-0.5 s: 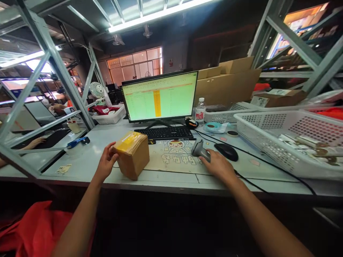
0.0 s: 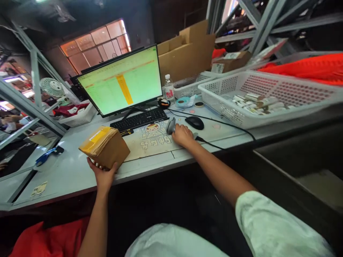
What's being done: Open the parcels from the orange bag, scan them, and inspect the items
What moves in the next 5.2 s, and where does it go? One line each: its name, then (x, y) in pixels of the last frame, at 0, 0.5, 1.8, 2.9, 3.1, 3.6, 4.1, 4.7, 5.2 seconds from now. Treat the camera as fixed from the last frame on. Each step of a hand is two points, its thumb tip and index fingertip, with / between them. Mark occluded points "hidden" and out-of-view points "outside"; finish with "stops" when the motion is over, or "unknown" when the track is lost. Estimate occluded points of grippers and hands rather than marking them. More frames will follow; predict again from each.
cardboard box with yellow tape: (106, 148) (126, 160) (117, 153) (120, 153) (118, 152) (107, 160) (110, 159) stops
grey barcode scanner: (174, 127) (169, 114) (173, 132) (160, 127) (157, 126) (165, 123) (164, 130) stops
black and yellow utility knife: (126, 133) (126, 133) (126, 133) (126, 133) (126, 133) (126, 133) (121, 137) (137, 140) (141, 136)
left hand: (116, 163)/(86, 158) (111, 174)/(113, 162) (106, 160)/(101, 147) (107, 161)/(107, 149) (107, 161)/(106, 150) (99, 172)/(93, 160) (100, 174)/(98, 159) (103, 176)/(103, 160) (103, 175)/(102, 161)
right hand: (173, 133)/(176, 128) (163, 123)/(175, 125) (158, 118)/(163, 117) (149, 125)/(151, 124) (157, 137)/(156, 134) (160, 130)/(160, 127) (121, 140)/(122, 136) (133, 146)/(129, 139) (138, 145)/(137, 135)

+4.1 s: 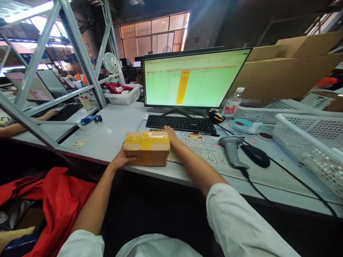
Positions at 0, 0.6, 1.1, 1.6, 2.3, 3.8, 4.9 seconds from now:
cardboard box with yellow tape: (147, 148) (148, 148) (147, 148) (146, 147) (146, 147) (148, 148) (136, 139)
black and yellow utility knife: (158, 130) (182, 142) (189, 141) (197, 162) (200, 167) (187, 151) (206, 165)
left hand: (137, 157)/(134, 142) (139, 161)/(139, 145) (139, 160)/(138, 146) (139, 160)/(137, 147) (139, 161)/(137, 147) (139, 161)/(138, 146) (136, 149)/(132, 128)
right hand: (158, 134)/(160, 130) (179, 147)/(175, 138) (185, 149)/(185, 137) (193, 174)/(194, 150) (199, 166)/(198, 152) (186, 148)/(180, 138) (202, 159)/(200, 152)

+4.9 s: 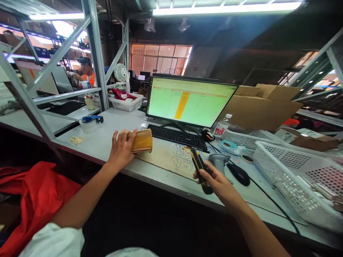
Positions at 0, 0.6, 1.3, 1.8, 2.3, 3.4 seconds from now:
cardboard box with yellow tape: (138, 141) (143, 147) (146, 149) (150, 151) stops
black and yellow utility knife: (200, 170) (162, 154) (156, 143) (189, 165) hidden hidden
left hand: (136, 151)/(137, 131) (141, 155)/(149, 136) (138, 159)/(134, 134) (135, 158)/(132, 137) (155, 157)/(151, 148) (149, 150)/(154, 145)
right hand: (196, 166)/(193, 162) (162, 162)/(161, 145) (164, 148)/(152, 140) (190, 165)/(184, 158) (156, 145)/(155, 138) (156, 131)/(158, 137)

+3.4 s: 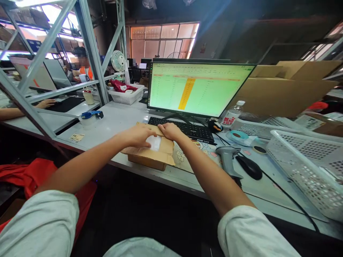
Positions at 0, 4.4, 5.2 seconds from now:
thin white plastic bag: (154, 143) (143, 144) (140, 140)
left hand: (150, 148)/(155, 142) (139, 148)/(143, 146) (114, 127)/(114, 127)

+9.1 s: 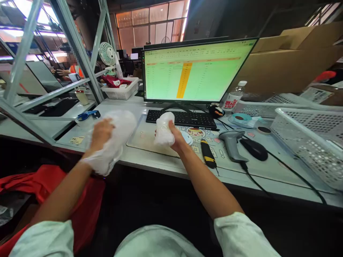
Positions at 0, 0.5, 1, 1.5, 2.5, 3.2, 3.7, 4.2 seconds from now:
black and yellow utility knife: (208, 154) (208, 154) (211, 149) (165, 150) (206, 157) (206, 157) (205, 153) (172, 160)
thin white plastic bag: (111, 139) (130, 151) stops
white bubble wrap bundle: (165, 131) (155, 144) (157, 144) (156, 148) (153, 148) (159, 152) (168, 158) (165, 157)
left hand: (128, 137)/(125, 131) (161, 156)/(151, 132) (164, 159)/(149, 134) (163, 163)/(149, 135) (152, 146)/(147, 134) (156, 152)/(151, 141) (163, 165)/(161, 150) (160, 158)/(158, 155)
right hand: (170, 120)/(158, 126) (158, 141)/(159, 138) (213, 154)/(212, 147) (172, 154)/(165, 147) (154, 147)/(156, 143) (160, 147)/(157, 145) (207, 157)/(210, 150) (173, 162)/(170, 158)

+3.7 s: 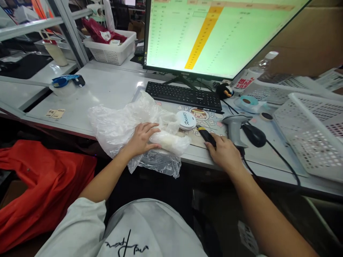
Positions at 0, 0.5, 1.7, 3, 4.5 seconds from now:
black and yellow utility knife: (207, 137) (177, 145) (225, 149) (225, 149) hidden
white bubble wrap bundle: (169, 141) (166, 140) (163, 133) (167, 124) (165, 133)
left hand: (162, 148)/(161, 132) (160, 141)/(157, 137) (161, 132)/(153, 136) (160, 130)/(153, 125) (168, 142)/(157, 125)
right hand: (209, 141)/(212, 134) (178, 148)/(172, 142) (165, 128)/(173, 136) (171, 126)/(169, 127) (180, 109)/(185, 109)

